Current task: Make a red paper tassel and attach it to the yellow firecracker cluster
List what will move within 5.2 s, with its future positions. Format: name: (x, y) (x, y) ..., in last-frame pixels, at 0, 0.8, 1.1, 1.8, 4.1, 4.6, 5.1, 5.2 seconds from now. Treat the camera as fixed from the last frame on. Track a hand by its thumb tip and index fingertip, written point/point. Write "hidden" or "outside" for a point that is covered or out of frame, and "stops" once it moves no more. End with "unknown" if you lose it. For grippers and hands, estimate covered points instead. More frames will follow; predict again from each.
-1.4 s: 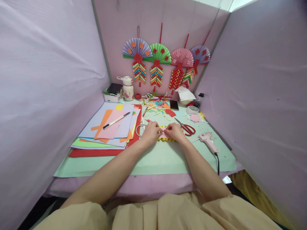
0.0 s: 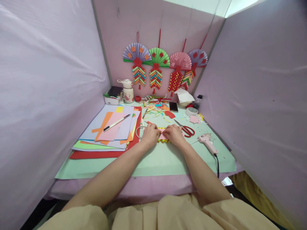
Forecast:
yellow paper firecracker cluster with pink backing: (165, 135) (165, 134) (165, 134) (165, 134) (165, 133) (165, 135) (168, 133) (171, 134)
left hand: (159, 133)/(162, 133) (160, 134)/(164, 133) (161, 135)/(164, 134) (161, 134)/(164, 133) (169, 130)/(177, 127) (164, 133)/(164, 135) (162, 132)/(165, 127) (167, 140)/(168, 129)
right hand: (165, 132)/(163, 135) (167, 134)/(165, 136) (167, 135)/(165, 137) (169, 133)/(167, 133) (168, 132)/(166, 132) (168, 133)/(166, 135) (180, 128)/(177, 124) (185, 128)/(182, 124)

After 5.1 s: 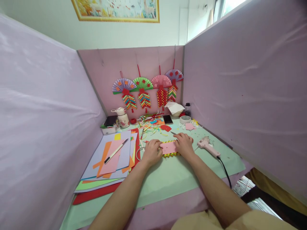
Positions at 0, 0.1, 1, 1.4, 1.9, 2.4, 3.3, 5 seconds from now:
yellow paper firecracker cluster with pink backing: (168, 148) (171, 148) (169, 148) (167, 145) (153, 134) (155, 137) (154, 134) (161, 136)
left hand: (161, 149)/(163, 143) (168, 156)/(166, 144) (168, 156)/(165, 144) (166, 158)/(162, 139) (153, 140)/(153, 134) (157, 143)/(154, 137) (156, 142)/(153, 135) (152, 141)/(148, 136)
right hand: (177, 141)/(173, 137) (181, 139)/(178, 135) (173, 139)/(175, 137) (171, 141)/(173, 139) (174, 122)/(168, 123) (157, 141)/(155, 136) (156, 142)/(155, 134) (163, 138)/(162, 135)

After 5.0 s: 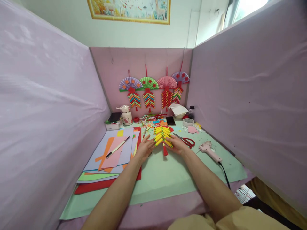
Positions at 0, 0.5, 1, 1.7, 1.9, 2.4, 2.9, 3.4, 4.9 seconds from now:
yellow paper firecracker cluster with pink backing: (163, 136) (170, 131) (176, 126) stops
black and white pen: (118, 147) (118, 147) (118, 147) (118, 147) (118, 147) (118, 147) (112, 142) (106, 146) (109, 142)
pink rectangular paper sheet: (114, 152) (114, 152) (114, 152) (114, 152) (114, 152) (114, 152) (114, 152) (114, 152) (113, 145)
left hand: (154, 141)/(151, 135) (155, 141)/(153, 138) (158, 143)/(156, 140) (137, 134)/(138, 135) (113, 137)/(111, 135) (123, 147)/(120, 146) (113, 144)/(111, 143) (115, 143)/(110, 140) (111, 148)/(109, 152)

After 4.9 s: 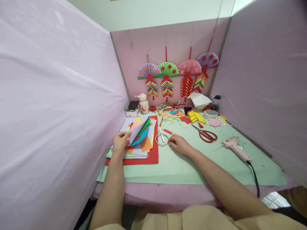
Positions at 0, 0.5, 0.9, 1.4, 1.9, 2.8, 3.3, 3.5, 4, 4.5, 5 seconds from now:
black and white pen: (130, 126) (130, 126) (129, 126) (128, 127) (124, 133) stops
lavender paper sheet: (136, 129) (130, 125) (127, 124) (136, 133) (131, 134) stops
pink rectangular paper sheet: (134, 128) (134, 131) (134, 132) (135, 134) (131, 135) stops
left hand: (131, 132)/(129, 135) (120, 129)/(118, 133) (116, 129)/(115, 131) (131, 132)/(131, 132) (117, 162)/(124, 160) (123, 160)/(129, 155) (125, 160)/(130, 151) (125, 160)/(130, 150) stops
right hand: (171, 143)/(169, 144) (170, 143)/(169, 144) (170, 143)/(169, 144) (170, 143)/(169, 144) (140, 155)/(139, 151) (143, 144)/(145, 147) (139, 156)/(143, 151) (139, 154)/(143, 151) (142, 149)/(144, 149) stops

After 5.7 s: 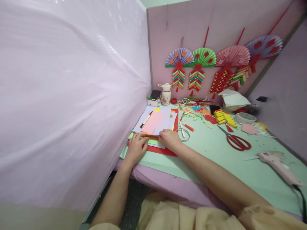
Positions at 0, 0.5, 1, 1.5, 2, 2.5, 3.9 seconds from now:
black and white pen: (146, 119) (149, 116) (149, 116) (150, 115) (151, 115) (150, 116) (152, 114)
lavender paper sheet: (153, 121) (155, 117) (156, 117) (157, 116) stops
pink rectangular paper sheet: (153, 123) (155, 118) (156, 118) (157, 116) (157, 116) (157, 117) (159, 115)
turquoise paper sheet: hidden (151, 127) (152, 128) (154, 131) (157, 136) stops
left hand: (146, 142)/(150, 139) (155, 130)/(155, 132) (157, 128)/(156, 130) (157, 132)/(155, 130) (149, 127)/(147, 125) (158, 128)/(155, 132) (153, 134)/(154, 136)
right hand: (161, 135)/(162, 137) (163, 130)/(165, 134) (162, 130)/(166, 135) (163, 129)/(168, 133) (164, 129)/(168, 133) (162, 130)/(168, 134) (165, 127)/(167, 131)

